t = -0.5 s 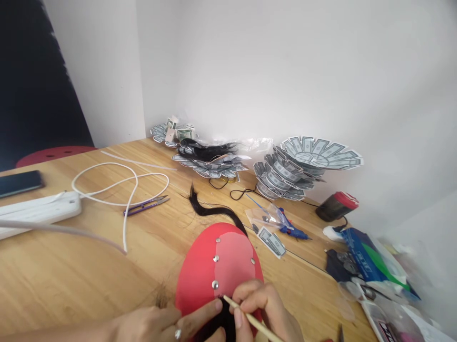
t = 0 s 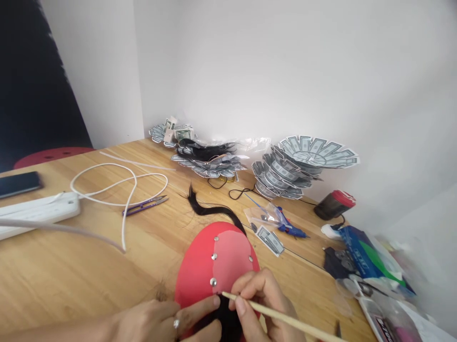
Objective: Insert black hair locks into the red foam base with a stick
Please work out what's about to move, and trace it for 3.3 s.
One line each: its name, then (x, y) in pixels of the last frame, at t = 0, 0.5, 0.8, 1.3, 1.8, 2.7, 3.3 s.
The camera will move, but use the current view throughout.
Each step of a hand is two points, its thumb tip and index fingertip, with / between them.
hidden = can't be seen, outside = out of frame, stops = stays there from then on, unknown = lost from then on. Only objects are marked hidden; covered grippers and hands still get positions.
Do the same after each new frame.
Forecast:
thin wooden stick: (284, 318) (317, 308) (306, 294) (302, 287) (294, 278) stops
right hand: (239, 294)/(238, 305) (236, 286)/(235, 302) (240, 280)/(237, 298) (241, 279)/(239, 298) (242, 274)/(239, 294) (248, 275)/(240, 291) (253, 276)/(241, 289)

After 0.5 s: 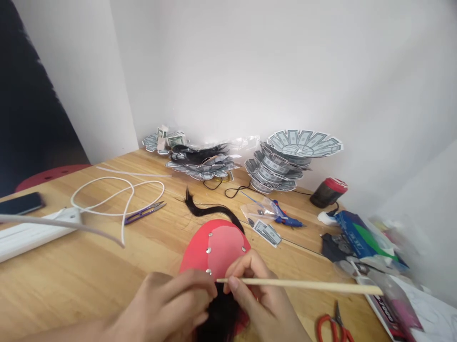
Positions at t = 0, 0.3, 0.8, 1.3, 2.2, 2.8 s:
thin wooden stick: (300, 284) (290, 273) (287, 268) (279, 260) stops
left hand: (201, 296)/(208, 307) (209, 279)/(196, 303) (202, 275)/(200, 292) (178, 291)/(182, 308) (176, 294)/(195, 294) (177, 322)/outside
right hand: (228, 274)/(229, 288) (231, 267)/(231, 285) (231, 267)/(232, 284) (231, 261)/(231, 280) (235, 261)/(232, 278) (240, 262)/(234, 277)

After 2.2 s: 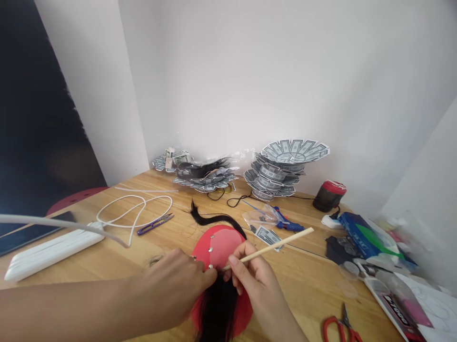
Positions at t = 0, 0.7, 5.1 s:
thin wooden stick: (268, 249) (268, 251) (238, 286)
left hand: (184, 287)/(201, 289) (185, 303)/(188, 331) (196, 228)/(191, 245)
right hand: (229, 250)/(230, 269) (233, 251)/(232, 269) (222, 282)/(217, 278)

